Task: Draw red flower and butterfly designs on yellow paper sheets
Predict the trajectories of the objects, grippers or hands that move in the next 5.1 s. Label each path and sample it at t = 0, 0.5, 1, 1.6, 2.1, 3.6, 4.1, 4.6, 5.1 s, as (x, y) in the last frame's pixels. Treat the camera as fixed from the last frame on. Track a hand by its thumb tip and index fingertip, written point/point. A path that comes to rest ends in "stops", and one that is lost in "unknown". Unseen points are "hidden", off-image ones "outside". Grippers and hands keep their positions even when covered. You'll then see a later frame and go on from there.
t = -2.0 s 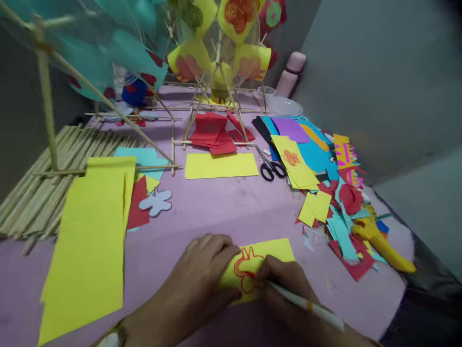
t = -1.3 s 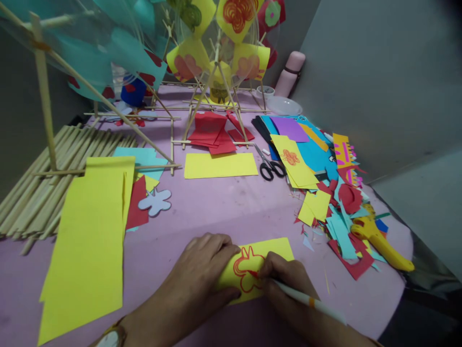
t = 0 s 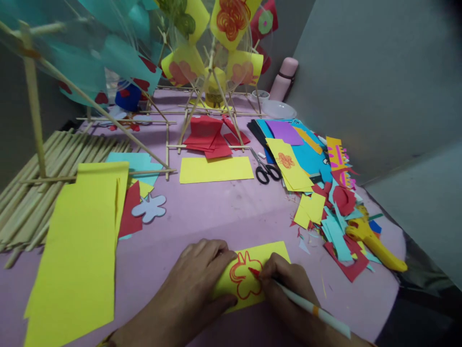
white marker with red tip: (300, 302) (295, 302) (293, 301) (295, 301) (300, 298) (310, 298) (311, 299) (308, 303) (305, 304)
right hand: (266, 282)/(269, 290) (264, 277)/(263, 287) (264, 276)/(259, 284) (265, 274)/(263, 282) (268, 274)/(268, 280) (277, 279)/(283, 287) (277, 282)/(283, 291) (275, 286)/(278, 294) (272, 288)/(276, 296)

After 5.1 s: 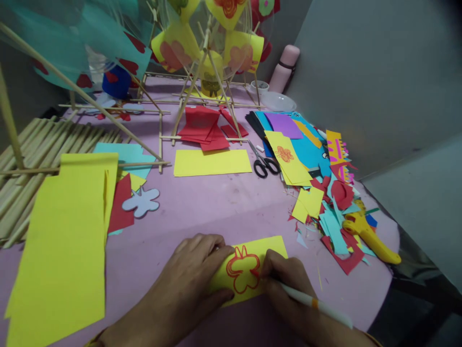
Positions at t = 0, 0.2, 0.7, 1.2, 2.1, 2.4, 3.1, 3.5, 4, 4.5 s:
right hand: (269, 282)/(272, 290) (268, 282)/(268, 287) (270, 279)/(273, 288) (263, 273)/(264, 283) (263, 274)/(262, 282) (263, 271)/(263, 279) (268, 270)/(270, 280) (272, 271)/(273, 280) (272, 275)/(276, 284) (272, 278)/(276, 289)

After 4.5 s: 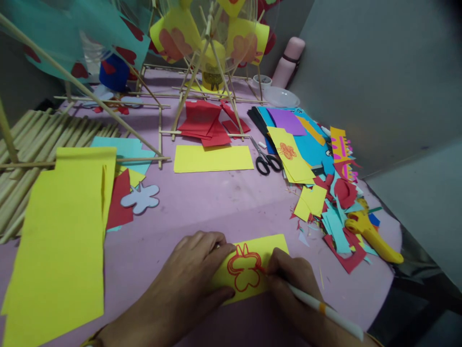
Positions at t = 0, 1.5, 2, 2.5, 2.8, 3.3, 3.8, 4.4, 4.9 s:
white marker with red tip: (309, 300) (302, 305) (294, 303) (293, 303) (291, 304) stops
left hand: (226, 287)/(238, 254) (225, 289)/(236, 257) (227, 289)/(236, 257) (232, 291)/(235, 260) stops
right hand: (274, 276)/(277, 288) (270, 285)/(270, 291) (263, 272)/(260, 284) (262, 275)/(258, 283) (259, 275)/(256, 283) (257, 277)/(253, 285) (255, 279)/(249, 290) (256, 280)/(248, 292) (257, 283)/(250, 292)

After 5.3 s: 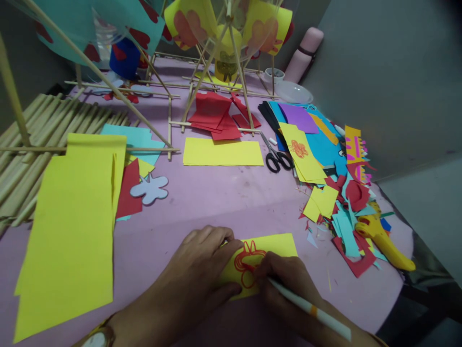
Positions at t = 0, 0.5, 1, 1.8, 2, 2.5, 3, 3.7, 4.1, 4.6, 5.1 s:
white marker with red tip: (299, 302) (303, 299) (308, 298) (311, 298) (318, 306) (310, 303) (309, 302) (318, 298) (320, 301) (320, 304) (318, 305)
right hand: (266, 280)/(260, 290) (267, 280)/(264, 288) (270, 278)/(268, 286) (274, 280)/(270, 284) (277, 280)/(276, 287) (273, 271)/(269, 281) (274, 269)/(268, 279) (280, 270)/(281, 279) (282, 272)/(282, 280) (282, 278)/(281, 286) (279, 279)/(280, 286)

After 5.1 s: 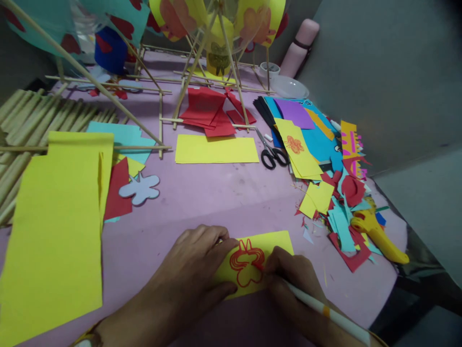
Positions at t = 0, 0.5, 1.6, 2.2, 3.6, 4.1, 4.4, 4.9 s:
white marker with red tip: (313, 303) (317, 296) (316, 300) (306, 300) (304, 293) (301, 294) stops
left hand: (229, 281)/(238, 251) (227, 281)/(239, 251) (231, 283)/(238, 253) (226, 285)/(238, 254) (218, 279)/(239, 251) (221, 281)/(241, 250) (224, 280)/(240, 251) (221, 282)/(241, 252)
right hand: (274, 277)/(275, 285) (277, 270)/(277, 277) (277, 275)/(277, 283) (271, 279)/(272, 288) (265, 272)/(269, 277) (261, 270)/(265, 277) stops

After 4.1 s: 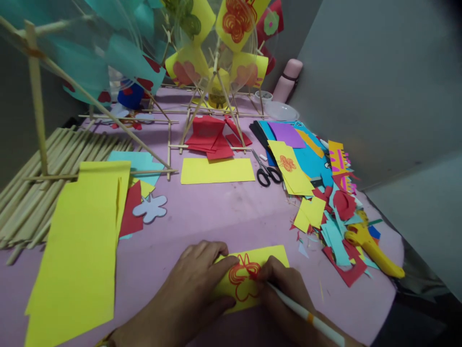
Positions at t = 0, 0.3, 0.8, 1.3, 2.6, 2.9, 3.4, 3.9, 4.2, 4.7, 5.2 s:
white marker with red tip: (297, 307) (295, 309) (297, 310) (294, 309) (286, 313) (285, 313) (287, 313) (292, 310) stops
left hand: (222, 295)/(241, 265) (225, 294)/(240, 266) (222, 297)/(241, 266) (222, 296)/(241, 268) (234, 298)/(241, 267) (231, 298)/(240, 267) (231, 298)/(240, 266) (230, 299)/(240, 266) (229, 299)/(241, 267) stops
right hand: (260, 284)/(264, 290) (261, 284)/(262, 290) (260, 284)/(263, 292) (258, 282)/(262, 291) (257, 289)/(254, 297) (257, 288)/(253, 298) (260, 291)/(253, 300) (260, 291)/(262, 298) (262, 290)/(262, 297) (262, 291)/(267, 300) (261, 287)/(262, 296)

